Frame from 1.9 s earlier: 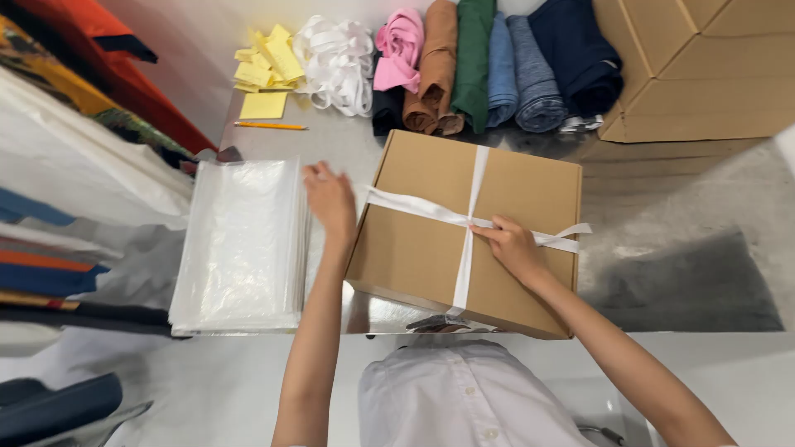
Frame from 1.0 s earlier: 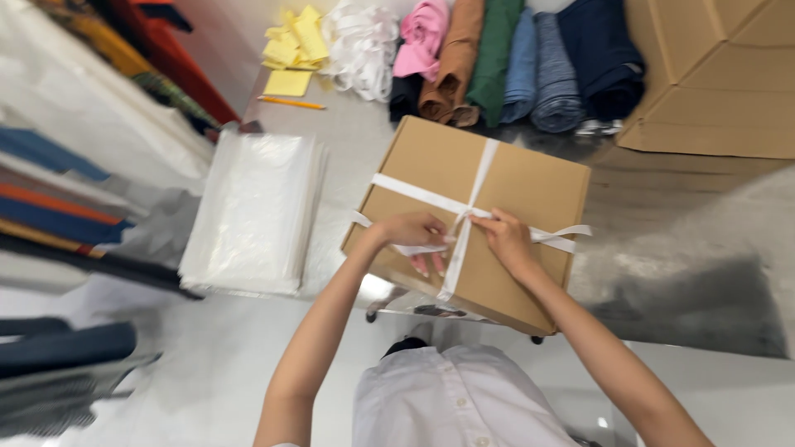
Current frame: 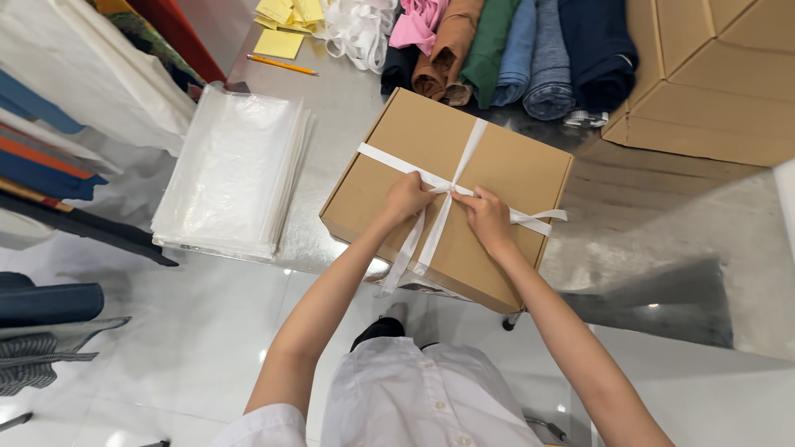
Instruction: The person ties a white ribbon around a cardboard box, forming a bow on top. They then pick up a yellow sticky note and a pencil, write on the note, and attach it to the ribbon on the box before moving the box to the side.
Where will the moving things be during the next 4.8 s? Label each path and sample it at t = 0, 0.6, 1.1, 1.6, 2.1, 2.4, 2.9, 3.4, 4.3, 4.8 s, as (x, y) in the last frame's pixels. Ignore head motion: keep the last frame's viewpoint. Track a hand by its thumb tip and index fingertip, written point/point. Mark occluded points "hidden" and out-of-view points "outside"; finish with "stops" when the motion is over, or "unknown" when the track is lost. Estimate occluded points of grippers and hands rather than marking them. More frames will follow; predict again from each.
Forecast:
left hand: (438, 200)/(425, 196) (422, 211)/(412, 184) (433, 182)/(441, 190) (427, 192)/(435, 213) (418, 175)/(420, 167) (418, 146)/(419, 144) (413, 130)/(428, 140) (431, 132)/(436, 151) (414, 133)/(440, 153) (437, 156)/(436, 158)

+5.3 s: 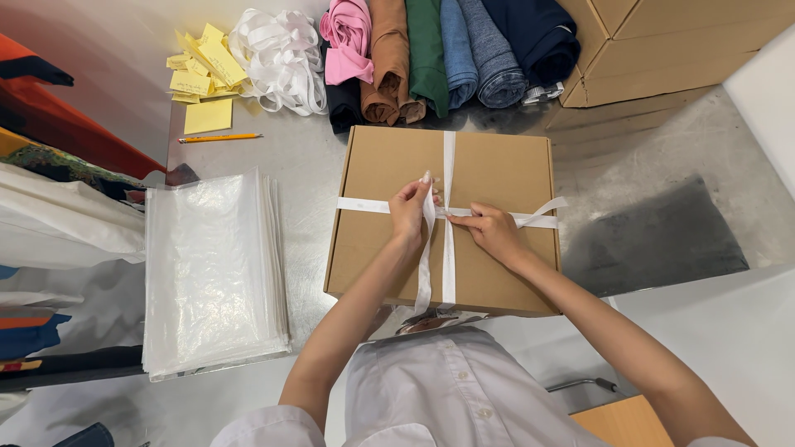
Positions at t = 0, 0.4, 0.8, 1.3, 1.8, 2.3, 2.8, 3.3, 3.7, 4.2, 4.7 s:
left hand: (428, 178)/(431, 180) (435, 185)/(435, 181) (430, 185)/(416, 180) (442, 192)/(437, 181) (443, 189)/(447, 182) (457, 184)/(466, 184) (449, 196)/(454, 190) (450, 218)/(455, 204) (450, 215)/(456, 205) (449, 206)/(455, 205) (442, 213)/(450, 202)
right hand: (467, 220)/(450, 222) (468, 220)/(451, 223) (467, 221)/(452, 223) (468, 221)/(452, 223) (468, 220)/(453, 223) (465, 220)/(450, 224) (468, 220)/(452, 224) (487, 210)/(473, 206) (484, 207)/(476, 204) (488, 210)/(484, 195) (476, 210)/(471, 221)

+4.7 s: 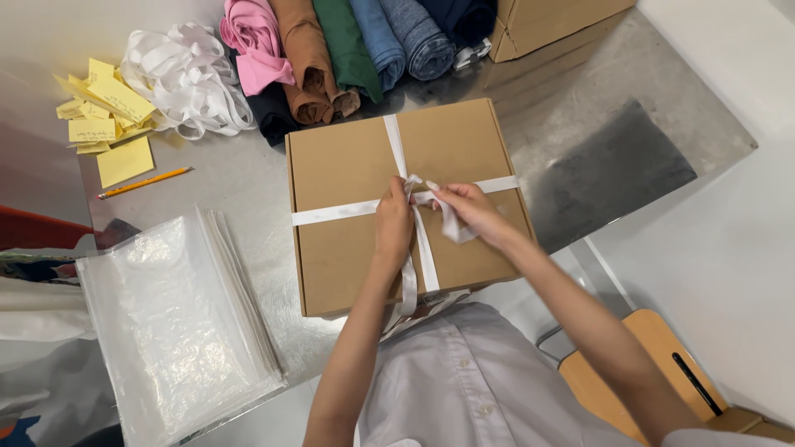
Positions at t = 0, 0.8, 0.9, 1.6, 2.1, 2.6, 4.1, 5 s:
right hand: (433, 191)/(431, 204) (417, 182)/(414, 178) (437, 180)/(434, 185) (425, 208)/(433, 210) (425, 180)/(419, 182) (419, 183)/(407, 172) (410, 194)/(413, 182) (417, 200)/(408, 200)

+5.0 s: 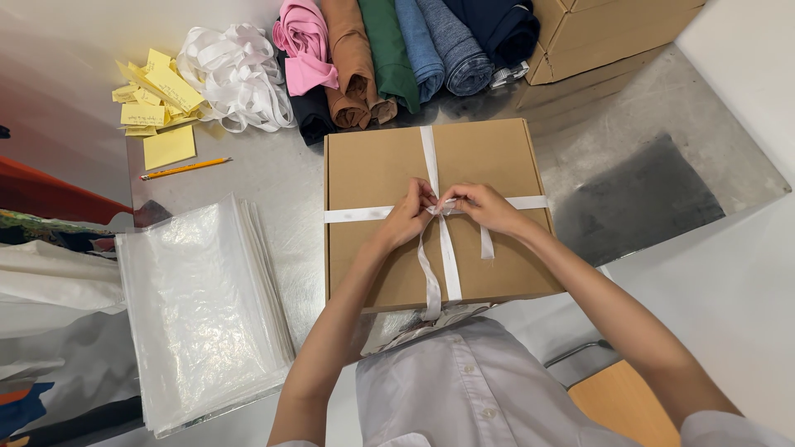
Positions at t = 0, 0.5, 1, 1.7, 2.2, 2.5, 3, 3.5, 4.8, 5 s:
left hand: (428, 212)/(430, 193) (433, 210)/(433, 195) (424, 202)/(431, 187) (430, 198)/(434, 191) (404, 199)/(408, 192) (386, 212)/(389, 209) (409, 203)/(401, 203) (403, 198)/(402, 207) (397, 201)/(396, 205) (393, 199)/(393, 205)
right hand: (445, 203)/(436, 203) (446, 210)/(440, 211) (446, 214)/(444, 215) (452, 206)/(450, 211) (469, 196)/(469, 199) (483, 190)/(488, 195) (474, 197)/(474, 188) (464, 211)/(473, 199) (479, 197)/(483, 195) (477, 199)/(484, 200)

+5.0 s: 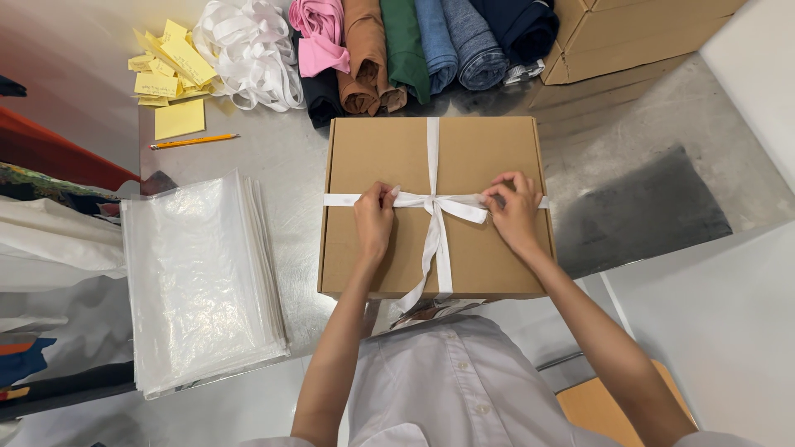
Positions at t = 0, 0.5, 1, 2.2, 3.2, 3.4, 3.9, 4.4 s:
flat brown cardboard box: (435, 205) (441, 207) (444, 205) (451, 205) stops
yellow pencil: (194, 140) (194, 140) (194, 140) (194, 140) (234, 148) (228, 150) (240, 145) (352, 156)
folded yellow sticky note: hidden hidden hidden (175, 58) (201, 63) (204, 66) (162, 29) (221, 158)
left hand: (395, 190)/(394, 195) (339, 199)/(314, 191) (345, 221)/(334, 220) (155, 199)/(173, 198) (222, 91)/(228, 99) (228, 92)/(231, 102) (183, 60)/(185, 63) (222, 202)/(223, 207)
right hand: (480, 197)/(487, 199) (532, 198)/(548, 179) (531, 174)/(538, 158) (235, 160)/(227, 143) (277, 153)/(282, 155) (272, 153)/(278, 158) (286, 160)/(295, 170) (313, 157)/(315, 158)

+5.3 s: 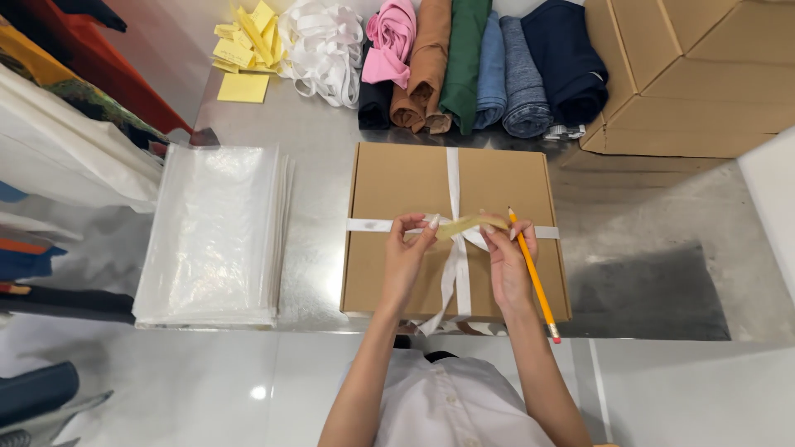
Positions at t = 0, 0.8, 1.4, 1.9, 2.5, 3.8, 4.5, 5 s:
yellow pencil: (534, 274) (463, 227) (468, 227) (472, 228) (457, 229) (461, 234) (458, 230) (466, 234)
folded yellow sticky note: (470, 225) (402, 195) (401, 195) (400, 191) (393, 188) (412, 205) (407, 210) (414, 209)
left hand: (434, 223)/(423, 217) (383, 188)/(380, 177) (396, 205)/(392, 175) (401, 207)/(398, 176) (397, 207)/(390, 175) (415, 218)/(413, 196) (414, 216)/(413, 206) (412, 212)/(411, 205)
right hand: (486, 226)/(512, 234) (432, 194)/(456, 199) (435, 195)/(462, 196) (436, 191)/(464, 195) (427, 193)/(458, 195) (429, 186)/(457, 200) (426, 192)/(458, 193) (430, 196)/(465, 197)

